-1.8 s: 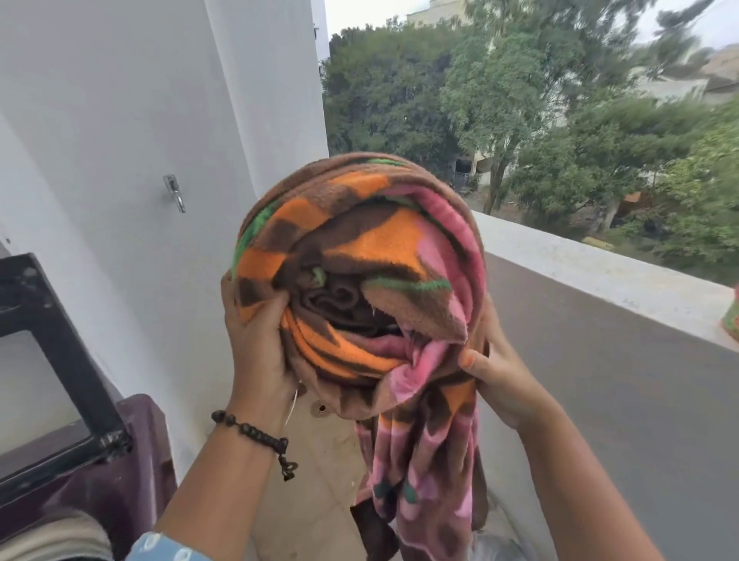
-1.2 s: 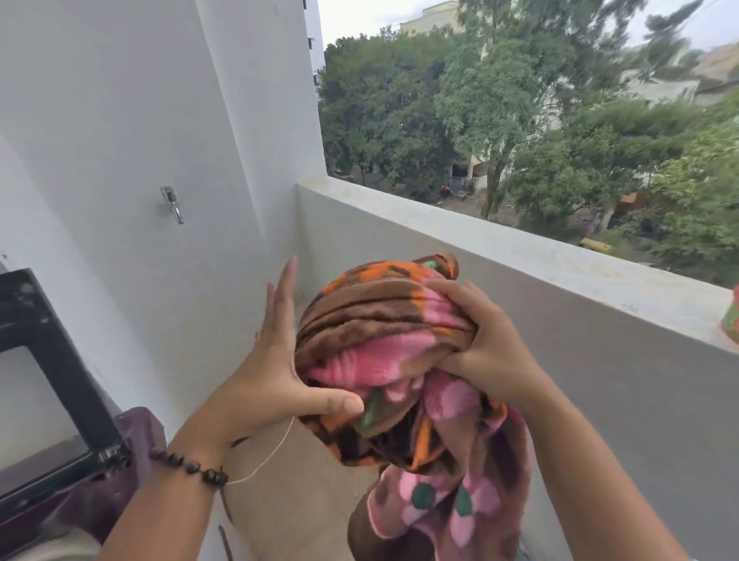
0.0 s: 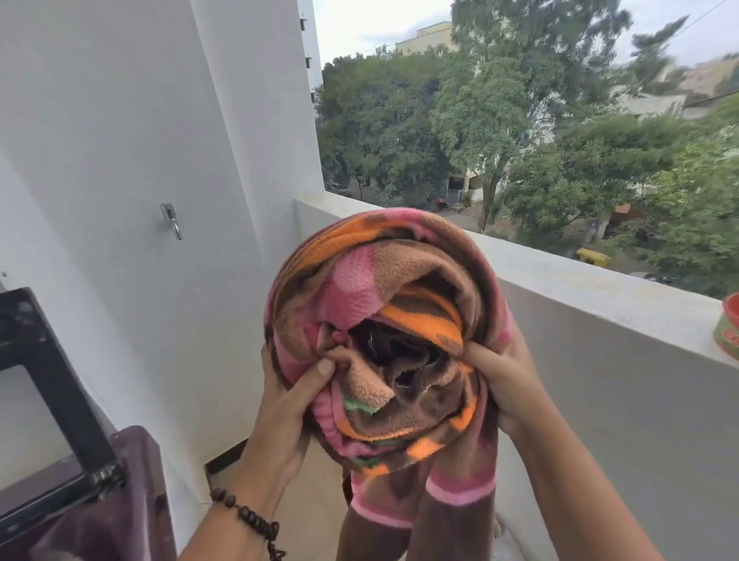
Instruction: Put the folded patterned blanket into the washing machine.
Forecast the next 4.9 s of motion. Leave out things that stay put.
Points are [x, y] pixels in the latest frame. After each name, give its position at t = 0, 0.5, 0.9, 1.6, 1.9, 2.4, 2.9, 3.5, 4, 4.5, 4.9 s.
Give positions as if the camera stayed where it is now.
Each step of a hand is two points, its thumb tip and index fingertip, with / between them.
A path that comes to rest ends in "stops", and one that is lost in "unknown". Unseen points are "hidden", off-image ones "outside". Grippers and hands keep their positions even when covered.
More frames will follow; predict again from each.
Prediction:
brown, pink and orange patterned blanket: [387, 347] [417, 381] [383, 408] [350, 373] [308, 381] [241, 416] outside outside outside outside outside
left hand: [345, 373]/[311, 325] [385, 451]/[346, 284] [357, 384]/[330, 314] [279, 358]/[244, 327] [241, 374]/[190, 339] [138, 436]/[87, 389] outside unknown
right hand: [445, 352]/[454, 296] [392, 383]/[371, 321] [390, 383]/[390, 273] [406, 389]/[405, 350] [374, 391]/[370, 341] [308, 392]/[307, 361] [115, 500]/[121, 446] outside outside outside outside

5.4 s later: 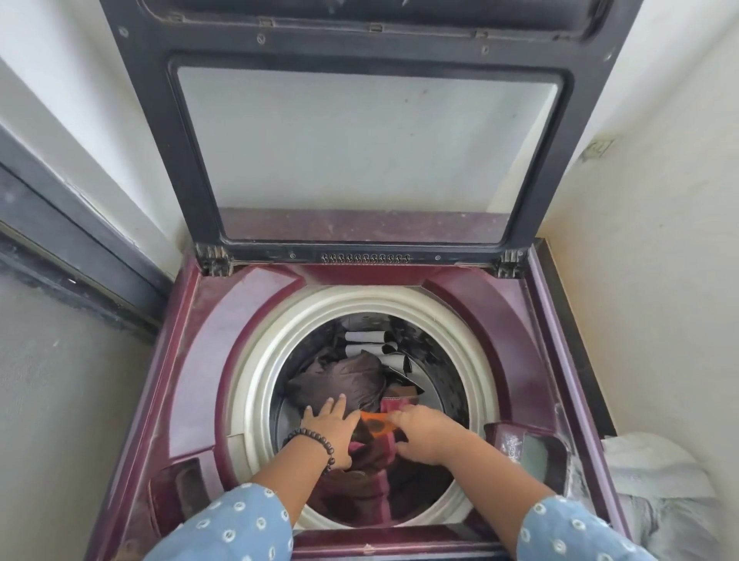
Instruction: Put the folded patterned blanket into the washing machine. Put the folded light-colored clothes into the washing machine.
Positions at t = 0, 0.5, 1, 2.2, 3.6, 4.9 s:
brown, pink and orange patterned blanket: [372, 463] [392, 453] [392, 453] hidden hidden hidden
light grey patterned sheet: [661, 497] [661, 497] [661, 497] [661, 497] [661, 497] outside
left hand: [345, 458]/[356, 406] [393, 392]/[374, 394] [462, 404]/[426, 334] outside [627, 522]/[614, 480] outside
right hand: [397, 440]/[386, 418] [405, 396]/[419, 400] [474, 398]/[480, 346] outside [612, 506]/[609, 496] outside

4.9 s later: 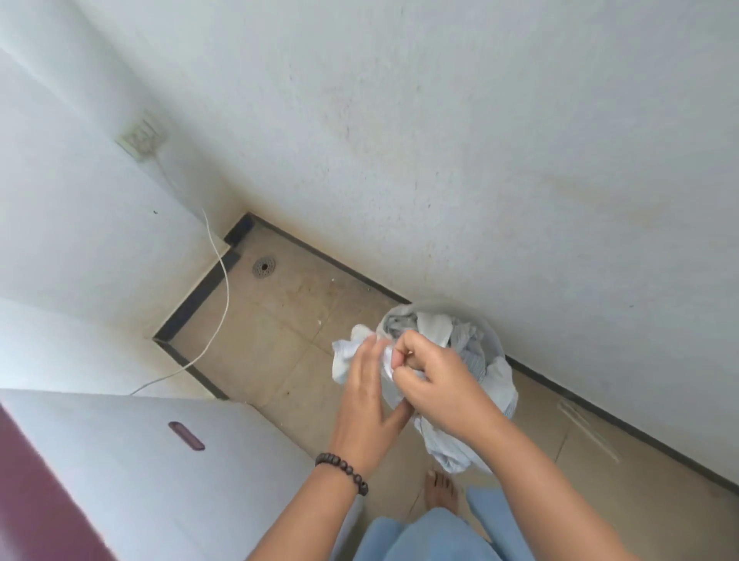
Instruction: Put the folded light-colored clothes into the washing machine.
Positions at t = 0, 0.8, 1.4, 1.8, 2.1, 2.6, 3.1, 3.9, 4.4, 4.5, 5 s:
light grey patterned sheet: [445, 382] [450, 360] [470, 400] [508, 323] [531, 302] [517, 398] [615, 232] [523, 400] [538, 278] [531, 273] [474, 377]
left hand: [412, 395]/[399, 338] [314, 351]/[313, 377] [527, 246]/[412, 97] [497, 383]/[477, 326] [353, 274]/[389, 322] unknown

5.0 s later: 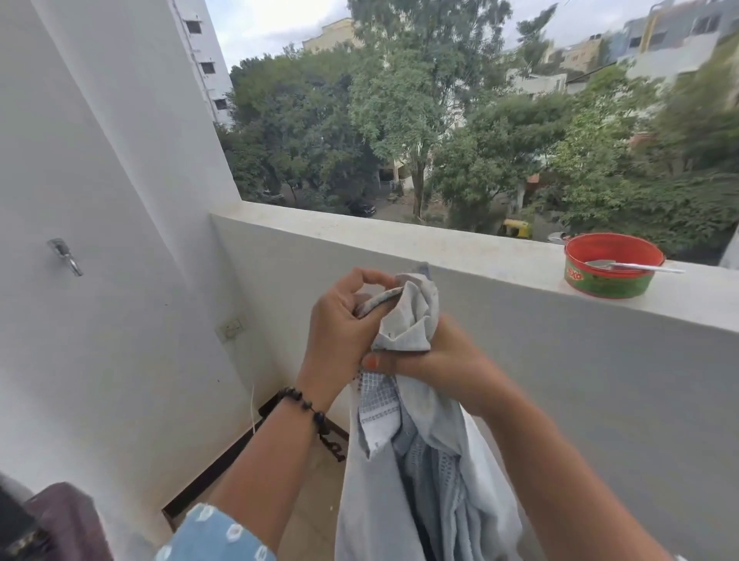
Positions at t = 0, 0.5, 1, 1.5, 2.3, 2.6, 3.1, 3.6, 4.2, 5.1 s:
light grey patterned sheet: [421, 440] [431, 393] [430, 388] [436, 405] [425, 393] [429, 413] [459, 376] [438, 404] [477, 374] [428, 424]
left hand: [412, 298]/[397, 290] [377, 397]/[349, 417] [395, 289]/[405, 295] [418, 321]/[406, 291] [372, 286]/[375, 288] [412, 288]/[400, 265] [341, 372]/[327, 394] [410, 283]/[419, 280] [357, 340]/[349, 356] [440, 362]/[398, 280]
right hand: [364, 362]/[370, 325] [421, 257]/[425, 247] [464, 233]/[466, 231] [420, 293]/[422, 274] [459, 263]/[455, 250] [406, 317]/[405, 297] [504, 237]/[508, 222] [402, 323]/[399, 300] [471, 263]/[474, 247] [419, 289]/[411, 260]

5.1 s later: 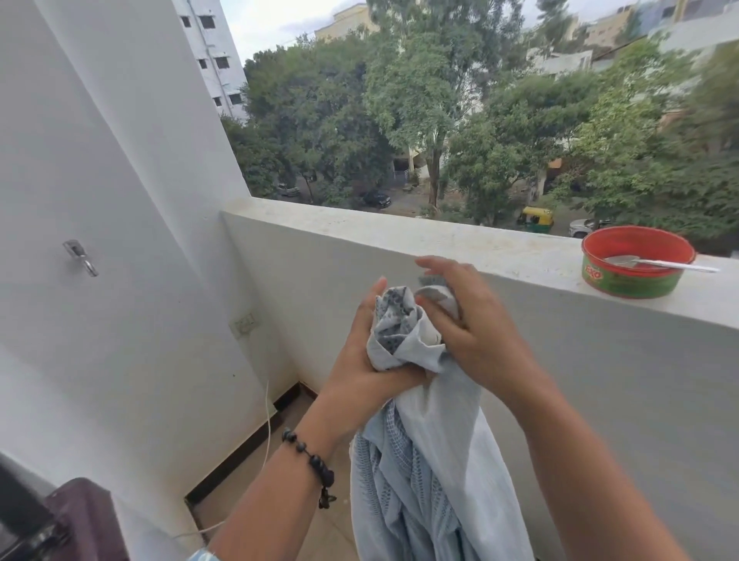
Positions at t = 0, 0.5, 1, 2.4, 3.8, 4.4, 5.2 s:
light grey patterned sheet: [427, 440] [352, 422] [326, 454] [460, 339] [458, 370] [424, 398] [344, 301]
left hand: [441, 373]/[397, 284] [360, 325]/[359, 309] [307, 369]/[303, 360] [404, 329]/[386, 287] [406, 346]/[380, 341] [415, 370]/[365, 272] [294, 316]/[262, 274]
right hand: [418, 295]/[410, 262] [305, 450]/[373, 311] [323, 474]/[320, 457] [466, 296]/[451, 283] [456, 342]/[434, 322] [416, 384]/[375, 339] [367, 186]/[382, 205]

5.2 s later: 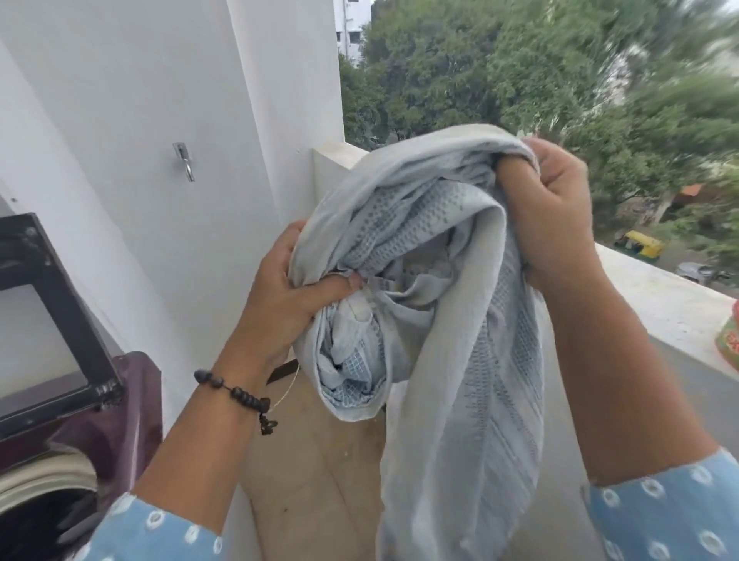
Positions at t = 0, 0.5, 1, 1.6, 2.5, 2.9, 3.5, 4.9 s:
light grey patterned sheet: [421, 283] [361, 297] [363, 319] [367, 366] [383, 243] [377, 237] [393, 299] [398, 266]
left hand: [365, 283]/[343, 227] [307, 239]/[300, 207] [321, 293]/[288, 236] [367, 333]/[381, 271] [302, 210]/[296, 183] [290, 203]/[287, 183] [352, 242]/[344, 228] [409, 210]/[381, 150]
right hand: [492, 159]/[505, 186] [419, 293]/[404, 260] [380, 341]/[383, 308] [369, 324]/[353, 286] [506, 185]/[499, 155] [467, 215]/[443, 205] [410, 352]/[414, 310] [467, 393]/[461, 387]

